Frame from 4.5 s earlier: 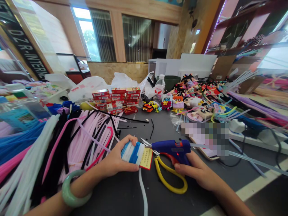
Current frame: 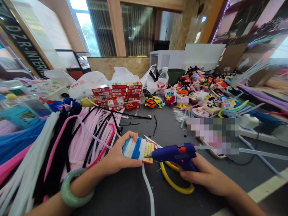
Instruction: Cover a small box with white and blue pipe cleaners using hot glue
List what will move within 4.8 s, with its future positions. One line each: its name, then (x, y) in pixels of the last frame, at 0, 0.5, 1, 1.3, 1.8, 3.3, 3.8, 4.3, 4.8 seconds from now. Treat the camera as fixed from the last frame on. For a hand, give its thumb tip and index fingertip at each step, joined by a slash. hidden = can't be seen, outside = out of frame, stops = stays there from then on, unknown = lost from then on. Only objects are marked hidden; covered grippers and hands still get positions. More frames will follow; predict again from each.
blue hot glue gun: (176, 155) (177, 154) (177, 151) stops
white pipe cleaner: (149, 189) (150, 190) (151, 191) (151, 192) (152, 193) (154, 195) (155, 194) (155, 192) (158, 189)
right hand: (179, 174)/(170, 164) (179, 174)/(171, 165) (178, 171)/(171, 164) (178, 171)/(174, 168) (178, 170)/(174, 167) (177, 168)/(179, 169) (178, 173)/(179, 171) stops

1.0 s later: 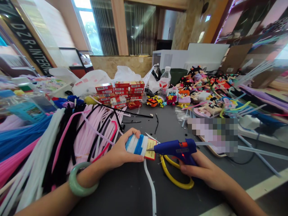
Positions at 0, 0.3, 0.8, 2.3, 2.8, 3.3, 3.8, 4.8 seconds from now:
white pipe cleaner: (152, 185) (152, 186) (153, 187) (155, 189) (156, 188) (156, 186) (159, 184) (173, 184)
left hand: (145, 161)/(137, 140) (145, 162)/(137, 141) (145, 161)/(138, 141) (145, 161)/(137, 140) (145, 160)/(137, 139) (144, 157)/(137, 137) stops
right hand: (178, 168)/(172, 161) (178, 167)/(174, 165) (178, 166)/(174, 164) (177, 165)/(179, 165) (178, 169)/(179, 168) (178, 170)/(180, 168) (178, 169)/(179, 167) (178, 168)/(175, 162)

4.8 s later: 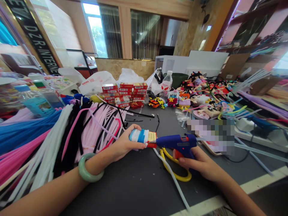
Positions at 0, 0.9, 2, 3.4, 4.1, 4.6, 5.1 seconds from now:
blue hot glue gun: (178, 143) (178, 150) (175, 152) (172, 155) (175, 153) (178, 150) (182, 148)
left hand: (147, 147)/(141, 131) (146, 137)/(139, 131) (146, 135)/(139, 130) (143, 132)/(138, 130) (144, 135)/(139, 133) (145, 149)/(140, 131) (147, 144)/(141, 130)
right hand: (177, 160)/(175, 157) (173, 161)/(174, 164) (173, 161)/(172, 166) (170, 163)/(172, 171) (172, 163)/(173, 171) (172, 160)/(173, 160) (174, 159)/(174, 160)

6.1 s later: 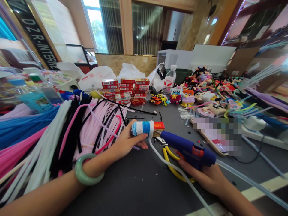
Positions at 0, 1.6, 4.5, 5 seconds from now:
blue hot glue gun: (189, 149) (186, 150) (179, 151) (181, 151)
white pipe cleaner: (180, 170) (193, 168) stops
left hand: (150, 135)/(141, 130) (150, 132)/(144, 132) (146, 128)/(141, 132) (147, 129)/(142, 133)
right hand: (179, 161)/(174, 150) (176, 159)/(178, 162) (174, 160)/(177, 162) (177, 159)/(181, 162)

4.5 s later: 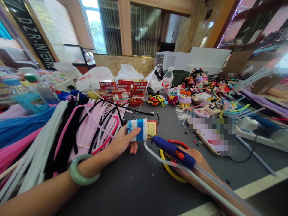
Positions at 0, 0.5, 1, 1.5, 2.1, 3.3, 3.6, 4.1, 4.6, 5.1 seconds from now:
small box wrapped in blue and white pipe cleaners: (142, 130) (142, 131) (144, 134) (144, 133) (129, 119) (130, 120) (130, 121) (130, 121) (132, 121) (145, 134)
blue hot glue gun: (174, 151) (175, 151) (177, 150) (189, 131) (173, 111) (180, 116) stops
white pipe cleaner: (184, 168) (186, 167) (186, 169) (197, 164) (154, 102) (155, 104) (158, 104) (159, 104) (160, 107) (181, 138)
left hand: (143, 129)/(138, 132) (144, 129)/(139, 133) (145, 132)/(140, 134) (144, 131)/(139, 135) (125, 117)/(130, 124) (126, 117)/(131, 123) (127, 117)/(131, 123) (126, 118)/(131, 125) (127, 119)/(132, 126) (145, 132)/(140, 125)
right hand: (170, 161)/(174, 162) (173, 159)/(177, 162) (172, 156)/(175, 160) (180, 141)/(180, 142) (170, 120)/(172, 116) unknown

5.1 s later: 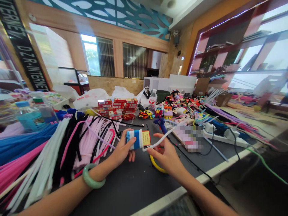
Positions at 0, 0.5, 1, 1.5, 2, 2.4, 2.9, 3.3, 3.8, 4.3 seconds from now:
small box wrapped in blue and white pipe cleaners: (138, 139) (141, 143) (141, 144) (143, 146) (142, 149) (141, 151) (143, 152) (144, 153) stops
white pipe cleaner: (162, 139) (156, 122) (161, 125) (164, 130) (162, 136) (163, 134) (161, 131) (164, 135) stops
left hand: (137, 136)/(134, 134) (141, 140)/(138, 136) (141, 142)/(140, 139) (141, 146)/(141, 141) (140, 151)/(141, 147) (139, 154)/(146, 144) (139, 156)/(147, 147) (140, 160)/(149, 154) (141, 162)/(151, 159) (143, 160)/(153, 159)
right hand: (149, 147)/(153, 137) (144, 133)/(147, 139) (149, 130)/(151, 137) (148, 136)/(150, 142) (149, 139)/(150, 145) (149, 139)/(150, 145) (149, 138)/(151, 144) (150, 141)/(155, 147) (152, 140)/(156, 147) (154, 138)/(157, 145)

